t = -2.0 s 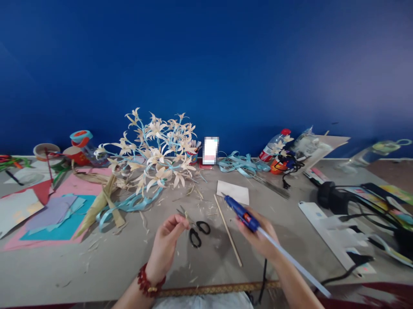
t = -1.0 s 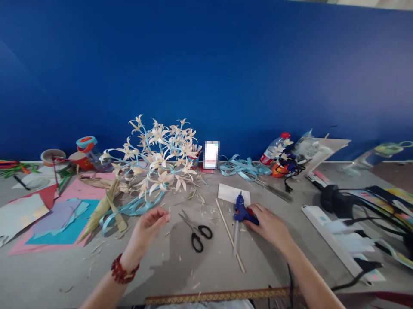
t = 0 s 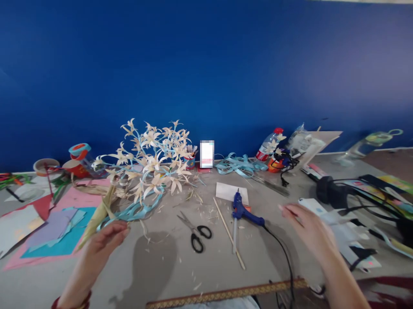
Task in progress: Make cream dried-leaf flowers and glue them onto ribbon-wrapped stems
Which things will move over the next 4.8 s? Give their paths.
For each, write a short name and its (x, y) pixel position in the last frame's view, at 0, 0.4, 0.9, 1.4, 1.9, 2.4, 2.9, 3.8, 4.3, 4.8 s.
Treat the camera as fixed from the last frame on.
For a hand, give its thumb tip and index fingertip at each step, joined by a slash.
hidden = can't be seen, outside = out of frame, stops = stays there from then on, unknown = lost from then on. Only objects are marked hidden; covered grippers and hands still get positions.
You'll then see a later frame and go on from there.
dried corn husk leaf: (111, 214) (111, 214) (111, 214) (111, 214) (111, 214) (111, 214) (111, 214) (110, 225) (87, 194) (148, 254)
left hand: (130, 233)/(128, 228) (128, 215)/(128, 215) (172, 200)/(174, 202) (176, 196)/(178, 197) (174, 195)/(176, 195) (173, 194)/(175, 194) (223, 264)/(227, 238) (114, 209)/(110, 204) (97, 203)/(92, 201) (147, 242)/(145, 239)
right hand: (282, 210)/(280, 213) (301, 214)/(295, 209) (264, 214)/(260, 211) (269, 222)/(265, 219) (267, 220)/(263, 217) (262, 221)/(257, 217) (205, 261)/(201, 264) (225, 240)/(219, 240) (224, 244)/(217, 245) (199, 258)/(194, 250)

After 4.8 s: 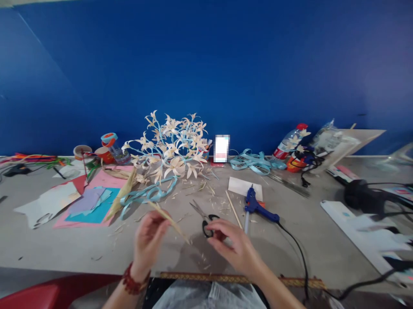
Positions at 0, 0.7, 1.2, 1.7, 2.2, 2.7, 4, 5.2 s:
thin wooden stick: (236, 216) (236, 216) (236, 216) (236, 216) (236, 216) (236, 216) (241, 225) (221, 232)
dried corn husk leaf: (169, 220) (207, 230) (210, 226) (211, 223) (213, 226) (234, 236) (168, 209) (168, 209)
narrow cream husk strip: hidden hidden hidden hidden hidden (199, 219) (208, 217) (235, 223)
left hand: (164, 218)/(162, 215) (214, 232)/(211, 230) (212, 227)/(209, 230) (212, 230)/(209, 235) (211, 233)/(210, 239) (194, 223)/(194, 228) (206, 224)/(204, 234) (218, 237)/(215, 241)
right hand: (211, 238)/(206, 231) (213, 233)/(213, 238) (212, 235)/(216, 237) (215, 230)/(217, 234) (216, 235)/(220, 237) (232, 236)/(236, 241) (236, 219)/(238, 221) (221, 231)/(220, 244)

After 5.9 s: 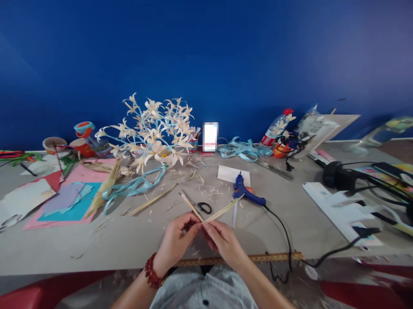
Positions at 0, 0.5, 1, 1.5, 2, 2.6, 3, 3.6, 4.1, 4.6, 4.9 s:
thin wooden stick: (204, 222) (202, 222) (199, 222) (198, 227) (197, 233) (198, 232) (198, 231) (191, 197) stops
narrow cream husk strip: (221, 212) (226, 213) (196, 224) (205, 209) (195, 234) (197, 211) (205, 217) (189, 197) (191, 204) (196, 189) (196, 191)
left hand: (201, 224)/(203, 229) (197, 222)/(198, 229) (190, 226)/(192, 233) (190, 226)/(192, 232) (194, 239)/(198, 244) (192, 235)/(194, 240) (193, 233)/(194, 239) (191, 200)/(190, 203) (187, 205)/(186, 208) (190, 201)/(191, 203) (187, 202)/(191, 204)

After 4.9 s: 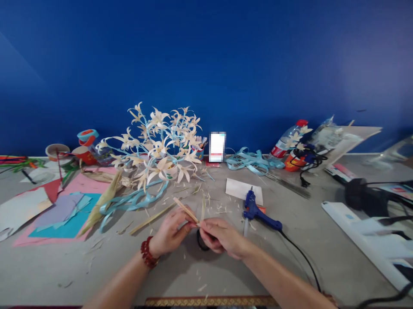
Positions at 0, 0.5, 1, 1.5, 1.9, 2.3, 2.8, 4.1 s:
thin wooden stick: (199, 223) (200, 224) (202, 220) (202, 219) (205, 219) (214, 214) (202, 214) (203, 218)
narrow cream husk strip: (203, 212) (205, 211) (206, 211) (207, 209) (202, 219) (203, 216) (204, 213) (199, 221)
left hand: (193, 224)/(197, 227) (196, 224)/(199, 226) (193, 220)/(194, 222) (192, 220)/(194, 222) (191, 217)/(192, 220) (190, 215)/(191, 218) (196, 220)/(196, 220) (194, 220)/(194, 225)
right hand: (201, 220)/(210, 241) (201, 220)/(209, 240) (204, 217)/(208, 238) (203, 218)/(212, 235) (206, 217)/(217, 238) (217, 212)/(227, 234) (202, 214)/(203, 231) (205, 219)/(216, 237)

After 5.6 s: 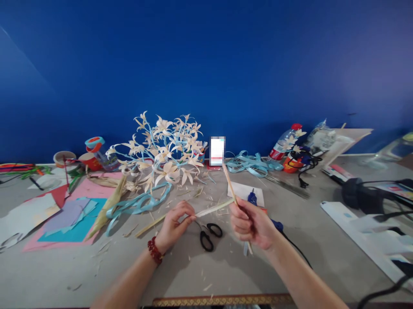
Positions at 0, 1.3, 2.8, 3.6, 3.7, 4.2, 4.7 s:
thin wooden stick: (236, 205) (227, 195) stops
narrow cream husk strip: (214, 209) (129, 208) (169, 231) (196, 236) (199, 237) (194, 234) (189, 230)
left hand: (195, 216)/(195, 219) (111, 282)/(118, 281) (155, 268)/(156, 266) (196, 253)/(196, 255) (199, 254)/(199, 257) (196, 252)/(195, 253) (192, 239)/(190, 242)
right hand: (239, 196)/(246, 215) (225, 199)/(226, 201) (280, 192)/(271, 182) (256, 243)/(249, 238) (232, 258)/(226, 254) (210, 253)/(210, 253) (212, 239)/(214, 233)

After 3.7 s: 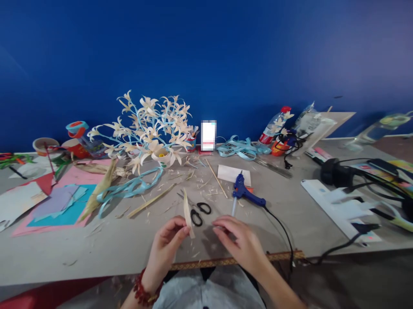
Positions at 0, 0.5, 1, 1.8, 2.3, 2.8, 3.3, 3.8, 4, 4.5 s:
black-handled scissors: (195, 208) (195, 208) (194, 208) (205, 220) (202, 228) stops
narrow cream husk strip: (188, 213) (184, 211) (178, 207) (176, 201) (178, 196) (181, 196) (182, 195) stops
left hand: (188, 227)/(188, 230) (185, 226)/(184, 227) (181, 215)/(180, 218) (178, 207)/(177, 209) (180, 201)/(178, 203) (185, 203)/(183, 207) (186, 202)/(184, 207) (187, 204)/(188, 209) (188, 206)/(190, 212) (191, 210)/(192, 218)
right hand: (218, 229)/(213, 226) (199, 226)/(198, 227) (201, 216)/(204, 211) (216, 225)/(213, 221) (207, 241)/(207, 238) (204, 248)/(206, 243) (205, 244)/(208, 245) (203, 241)/(209, 245) stops

